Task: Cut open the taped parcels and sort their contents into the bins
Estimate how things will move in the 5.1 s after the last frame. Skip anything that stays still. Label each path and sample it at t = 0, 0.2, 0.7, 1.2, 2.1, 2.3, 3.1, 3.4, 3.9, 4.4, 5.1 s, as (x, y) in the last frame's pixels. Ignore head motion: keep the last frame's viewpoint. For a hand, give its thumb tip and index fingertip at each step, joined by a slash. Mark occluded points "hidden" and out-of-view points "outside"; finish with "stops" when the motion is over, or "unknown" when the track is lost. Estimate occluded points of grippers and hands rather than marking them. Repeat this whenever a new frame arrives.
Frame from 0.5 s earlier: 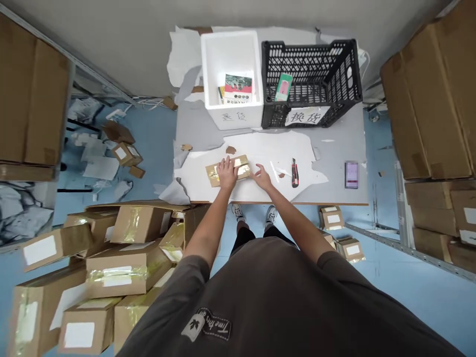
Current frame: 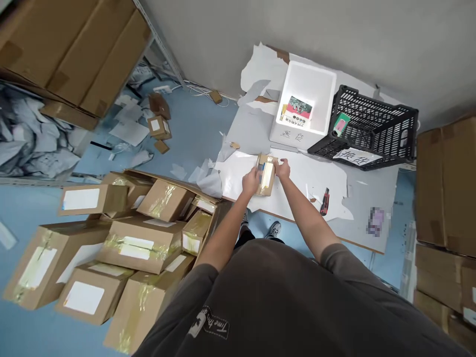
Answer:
small cardboard parcel: (266, 175) (261, 175) (265, 176) (263, 175) (266, 178) (265, 176) (266, 173) (262, 171) (260, 173) (255, 177) (234, 168)
blue, white and yellow book: hidden hidden hidden hidden (262, 178) (262, 178) (259, 173) (258, 172) (264, 177) (264, 181) (293, 185)
translucent plastic sleeve: hidden (260, 174) (260, 174) (260, 174) (260, 174) (260, 174) (257, 170) (256, 169) (264, 174) (266, 179) (286, 180)
left hand: (257, 173)/(255, 165) (249, 171)/(243, 160) (254, 184)/(257, 186) (262, 199)/(260, 193) (261, 200)/(271, 200) (261, 198)/(270, 199) (261, 197)/(269, 199) (256, 196)/(263, 198) (249, 193)/(252, 196) (252, 202)/(254, 182) (242, 195)/(243, 193)
right hand: (273, 160)/(280, 160) (265, 171)/(277, 162) (278, 177)/(284, 176) (279, 177)/(288, 172) (268, 157)/(266, 154) (271, 155)/(269, 149) unknown

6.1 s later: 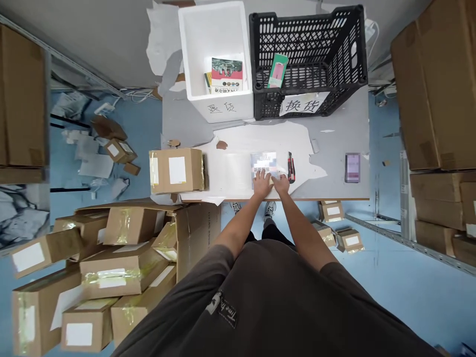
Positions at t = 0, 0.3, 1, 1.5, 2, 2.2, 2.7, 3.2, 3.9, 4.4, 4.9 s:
blue, white and yellow book: (264, 169) (264, 171) (265, 172) (263, 172) (283, 171) (280, 160) (263, 153) (244, 135) (248, 146) (236, 130) (209, 129)
translucent plastic sleeve: (251, 171) (250, 171) (228, 175) (234, 174) stops
left hand: (271, 184)/(270, 176) (265, 170)/(266, 172) (217, 181)/(208, 177) (256, 185)/(256, 177) (269, 178)/(264, 173) (266, 180)/(264, 165) (244, 178)/(238, 154) unknown
right hand: (272, 177)/(276, 179) (275, 175)/(276, 179) (273, 181)/(278, 180) (272, 180)/(274, 174) (292, 184)/(294, 173) (294, 182)/(297, 166) (279, 178)/(281, 156) (243, 180)/(245, 155) (260, 168)/(269, 146) (234, 159)/(237, 136) (209, 142)/(217, 127)

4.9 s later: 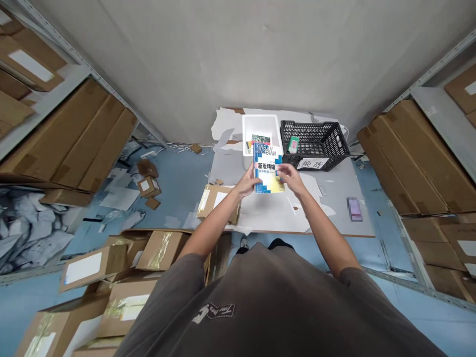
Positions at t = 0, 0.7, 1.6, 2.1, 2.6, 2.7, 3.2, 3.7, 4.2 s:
small cardboard parcel: (216, 201) (216, 201) (216, 201) (216, 201) (223, 202) (225, 201) (236, 217) (243, 205) (241, 208)
blue, white and yellow book: (269, 169) (263, 135) (263, 144) stops
translucent plastic sleeve: (264, 208) (264, 208) (265, 201) (259, 204) (253, 189) (254, 188) (238, 197) (237, 213) (238, 213)
left hand: (264, 181)/(259, 157) (256, 130)/(248, 120) (256, 209)/(258, 202) (267, 214)/(270, 212) (217, 208)/(210, 201) (214, 207)/(211, 203) (247, 219)/(249, 211) (235, 227)/(238, 216) (226, 218)/(232, 213)
right hand: (276, 174)/(275, 168) (281, 127)/(281, 126) (275, 204)/(280, 197) (267, 205)/(268, 202) (261, 188)/(264, 182) (261, 186)/(264, 180) (245, 197)/(244, 194) (236, 214)/(236, 208) (245, 235)/(244, 219)

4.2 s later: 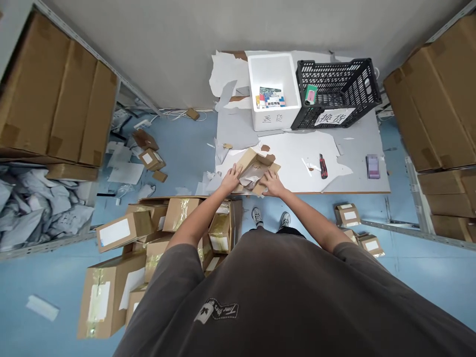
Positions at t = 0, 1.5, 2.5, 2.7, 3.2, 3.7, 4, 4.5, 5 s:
small cardboard parcel: (255, 172) (474, 263) hidden hidden hidden hidden hidden hidden hidden
translucent plastic sleeve: (253, 176) (469, 263) hidden hidden hidden hidden hidden hidden hidden
long cardboard parcel with yellow tape: (160, 256) (160, 256) (160, 256) (160, 256) (160, 256) (183, 251) (185, 249) (189, 248) (186, 252)
left hand: (240, 182)/(245, 177) (448, 261)/(460, 259) (272, 225)/(263, 210) (216, 260)/(197, 250) (181, 274)/(157, 272) (182, 248)/(159, 248) (186, 245)/(160, 247) (183, 249)/(161, 250) (172, 252)/(154, 255)
right hand: (262, 197)/(258, 183) (448, 276)/(465, 270) (311, 203)/(307, 183) (241, 226)/(225, 211) (188, 258)/(162, 248) (206, 267)/(188, 244) (208, 267)/(190, 241) (212, 265)/(189, 242) (214, 262)/(185, 246)

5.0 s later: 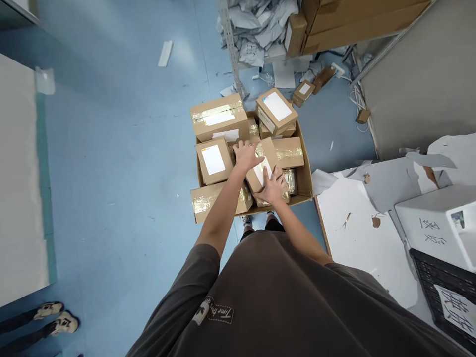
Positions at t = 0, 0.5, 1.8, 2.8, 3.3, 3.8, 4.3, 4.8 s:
long cardboard parcel with yellow tape: (263, 169) (293, 169) (382, 259) (374, 253) (379, 254) (387, 250) (392, 248) (390, 251)
left hand: (266, 158)/(258, 141) (284, 161)/(290, 133) (364, 248)/(377, 238) (355, 248)/(371, 237) (364, 244)/(372, 226) (386, 240)/(393, 219) (376, 241)/(380, 221) (385, 235)/(397, 220)
right hand: (254, 195)/(266, 166) (272, 203)/(292, 170) (373, 277)/(399, 271) (354, 275)/(376, 269) (361, 273)/(382, 277) (393, 270)/(412, 274) (381, 272)/(396, 270) (400, 272)/(416, 271)

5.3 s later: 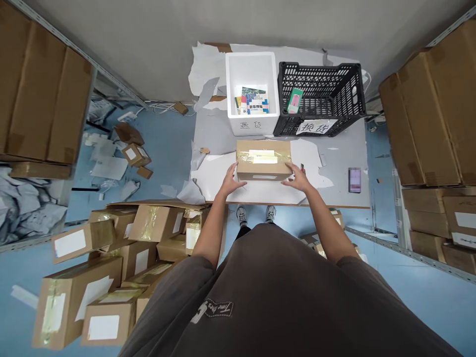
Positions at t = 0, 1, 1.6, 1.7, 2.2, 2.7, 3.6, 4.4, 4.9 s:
red and black utility knife: (303, 171) (303, 171) (303, 171) (303, 171) (303, 171) (303, 171) (301, 175) (250, 153) (260, 169)
long cardboard parcel with yellow tape: (263, 160) (264, 159) (263, 166) (263, 164) (262, 162) (252, 167) (255, 165) (255, 170) (253, 172)
left hand: (248, 177)/(238, 159) (249, 176)/(243, 158) (243, 167)/(234, 151) (247, 165)/(241, 150) (259, 179)/(252, 167) (255, 183)/(247, 164) (254, 188)/(245, 160) (252, 179)/(242, 152) (251, 179)/(243, 153)

